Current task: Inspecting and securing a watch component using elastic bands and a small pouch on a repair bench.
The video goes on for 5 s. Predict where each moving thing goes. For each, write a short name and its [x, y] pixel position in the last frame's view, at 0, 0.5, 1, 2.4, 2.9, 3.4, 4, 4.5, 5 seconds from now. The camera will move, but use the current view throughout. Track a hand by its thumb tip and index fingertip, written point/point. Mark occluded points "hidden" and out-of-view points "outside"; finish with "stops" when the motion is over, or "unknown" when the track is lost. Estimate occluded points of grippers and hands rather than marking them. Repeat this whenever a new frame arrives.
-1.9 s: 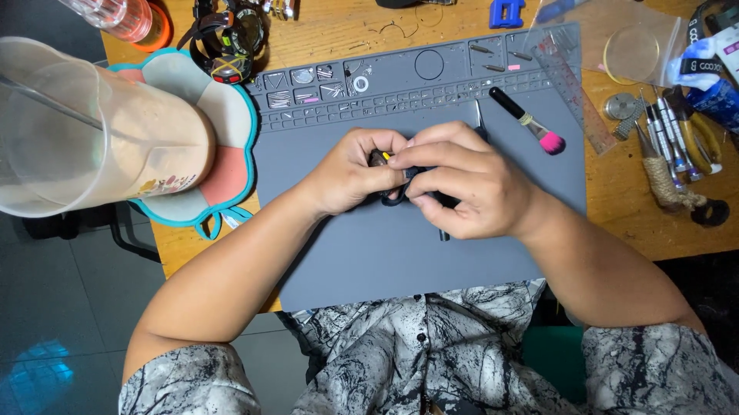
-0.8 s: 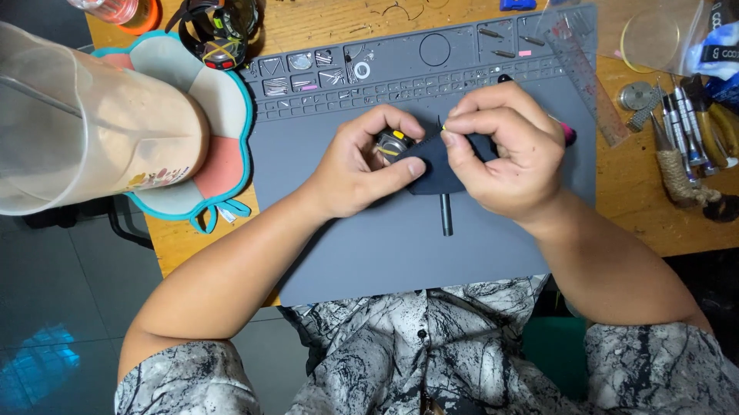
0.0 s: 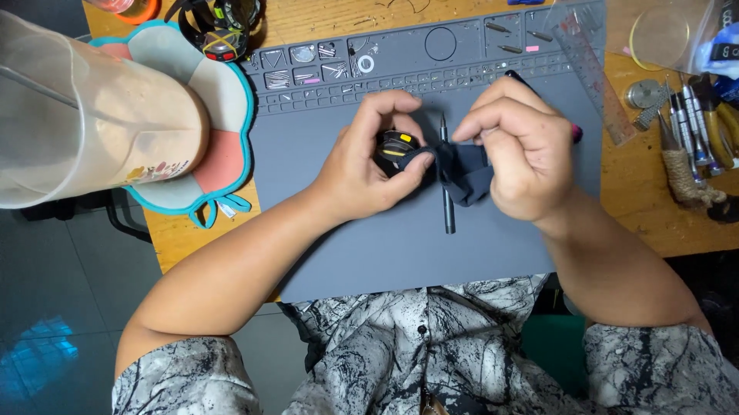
dark navy cloth pouch: [462, 171] [452, 167] [455, 176] [446, 175] [445, 170] [442, 173] [446, 185] [439, 178] [441, 177]
left hand: [429, 160]/[412, 105] [430, 163]/[410, 104] [422, 158]/[413, 110] [413, 148]/[411, 99] [413, 155]/[416, 113] [414, 157]/[412, 110] [410, 153]/[419, 139] [407, 151]/[428, 147] [410, 150]/[419, 142]
right hand: [485, 118]/[458, 140] [448, 128]/[442, 131] [431, 157]/[427, 143] [431, 139]/[421, 127] [431, 142]/[424, 138] [427, 146]/[426, 143] [427, 144]/[433, 147] [438, 143]/[429, 143] [436, 136]/[433, 136]

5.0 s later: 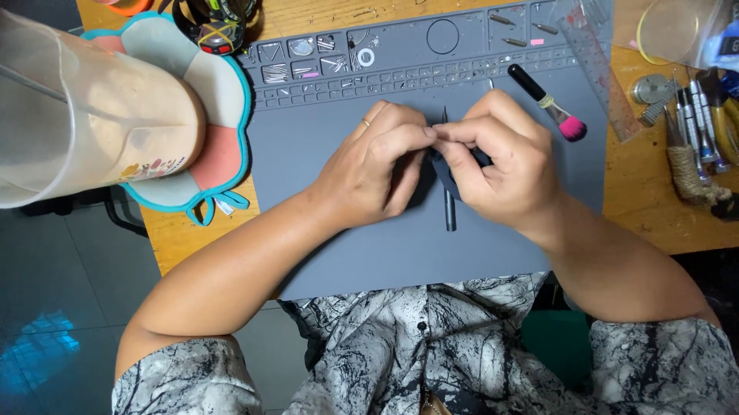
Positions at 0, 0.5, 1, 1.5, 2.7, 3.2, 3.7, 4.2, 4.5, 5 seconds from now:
black watch case with yellow buttons: hidden [393, 128] [386, 109] [398, 121] [422, 134] stops
dark navy cloth pouch: [448, 173] [460, 184] [442, 192] stops
small yellow watch button: hidden [426, 129] [433, 128] [440, 128] [451, 132] [441, 132] stops
left hand: [416, 145]/[426, 136] [404, 135]/[392, 102] [393, 115]/[400, 87] [404, 123]/[414, 103] [426, 143]/[436, 104] [430, 147]/[431, 99] [430, 147]/[433, 103] stops
right hand: [443, 130]/[439, 130] [435, 142]/[434, 136] [467, 115]/[432, 97] [444, 132]/[447, 125] [447, 135]/[448, 119] stops

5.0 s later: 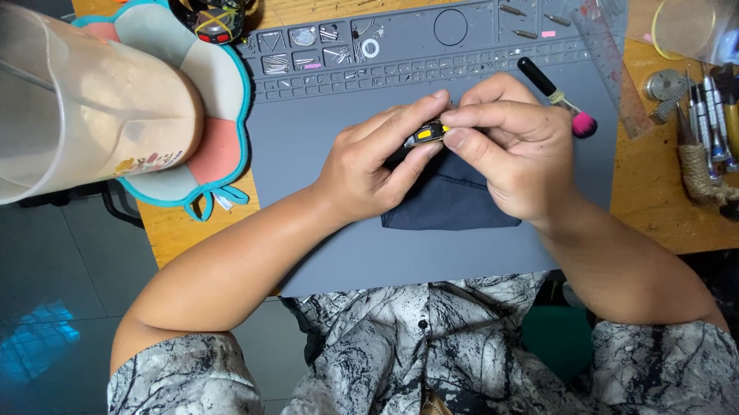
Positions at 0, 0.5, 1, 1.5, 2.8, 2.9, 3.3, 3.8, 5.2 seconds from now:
black watch case with yellow buttons: [426, 135] [426, 137] [426, 139] [416, 119] [427, 115] stops
small yellow watch button: [446, 129] [447, 133] [445, 134] [431, 108] [440, 99] [443, 95] [442, 99] hidden [441, 97]
left hand: [434, 146]/[437, 104] [432, 147]/[441, 105] [432, 145]/[441, 107] [427, 128]/[423, 69] [420, 122]/[434, 90] [420, 120]/[434, 87] [422, 123]/[435, 93] [422, 123]/[435, 93] [420, 121]/[413, 82]
right hand: [447, 133]/[449, 115] [448, 139]/[451, 121] [447, 140]/[448, 125] [435, 135]/[438, 98] [429, 135]/[447, 93] [429, 136]/[450, 92] [432, 135]/[448, 101] [431, 135]/[446, 101] [433, 141]/[442, 92]

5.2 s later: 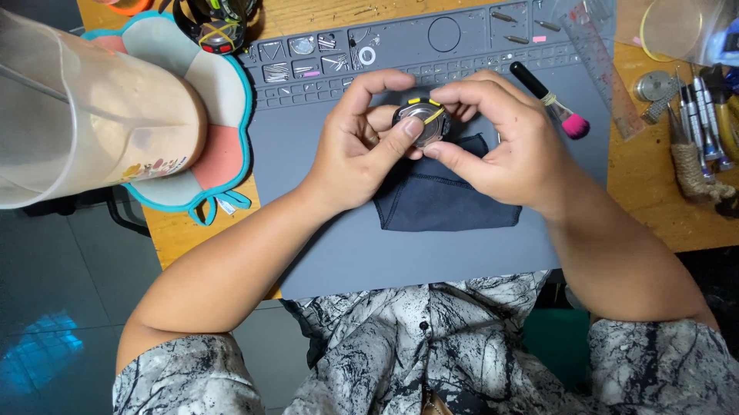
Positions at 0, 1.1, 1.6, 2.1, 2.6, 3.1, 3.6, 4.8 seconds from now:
black watch case with yellow buttons: [421, 122] [424, 128] [427, 132] [443, 138] [442, 164] [438, 172] [440, 165] [425, 123]
left hand: [415, 125]/[408, 88] [416, 132]/[417, 91] [420, 136]/[415, 103] [423, 171]/[428, 108] [422, 186]/[425, 141] [425, 197]/[424, 150] [424, 190]/[425, 140] [414, 136]/[422, 96]
right hand: [428, 144]/[435, 98] [429, 144]/[443, 105] [431, 146]/[448, 110] [445, 155]/[460, 107] [444, 180]/[464, 134] [441, 186]/[454, 138] [442, 181]/[455, 138] [428, 149]/[444, 102]

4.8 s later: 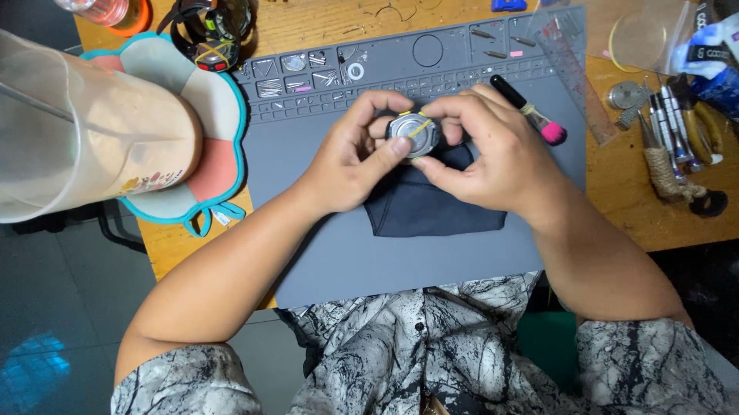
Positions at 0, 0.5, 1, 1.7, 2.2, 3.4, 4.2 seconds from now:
black watch case with yellow buttons: [413, 134] [393, 119] [402, 139] [412, 150] [413, 158] [382, 109] [389, 115]
small yellow watch button: hidden [406, 106] [419, 127] hidden hidden [393, 92] [400, 97]
thin yellow rubber band: hidden hidden hidden [420, 141] [418, 141] [387, 159] [392, 150]
left hand: [403, 145]/[410, 109] [393, 126]/[396, 100] [401, 140]/[410, 117] [410, 156]/[404, 103] [415, 163]/[416, 120] [373, 114]/[368, 90] [376, 120]/[386, 89]
right hand: [417, 157]/[430, 113] [462, 52]/[469, 45] [431, 4]/[452, 18] [434, 137]/[432, 137] [433, 149]/[435, 153] [392, 176]/[407, 179] [402, 176]/[402, 174]

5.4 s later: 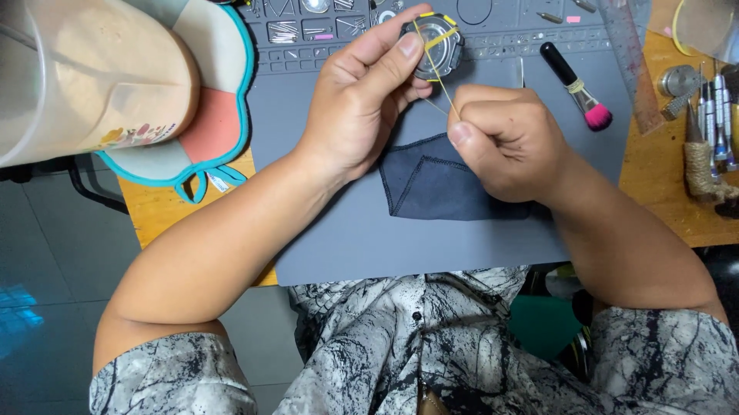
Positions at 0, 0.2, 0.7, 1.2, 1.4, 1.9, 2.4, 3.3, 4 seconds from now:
black watch case with yellow buttons: [432, 46] [426, 40] [432, 52] [430, 49] [427, 43] [431, 51] [468, 134] [465, 134] [448, 77]
small yellow watch button: [449, 21] [444, 13] [451, 29] [450, 25] [447, 19] [451, 26] [492, 136] hidden [470, 60]
thin yellow rubber band: [445, 92] [442, 92] [443, 98] [441, 99] [442, 94] [444, 94] [469, 140] [482, 143] [449, 102]
left hand: [413, 43]/[427, 10] [406, 34]/[421, 2] [418, 44]/[429, 15] [415, 39]/[427, 15] [412, 36]/[425, 9] [414, 43]/[436, 19] [457, 119]/[483, 91] [464, 125]/[471, 114] [435, 67]/[435, 53]
right hand: [457, 122]/[485, 156] [458, 131]/[483, 161] [473, 130]/[459, 147] [479, 154]/[470, 178] [484, 141]/[473, 172] [495, 130]/[491, 158] [515, 83]/[526, 115] [489, 93]/[472, 119] [464, 134]/[457, 138]

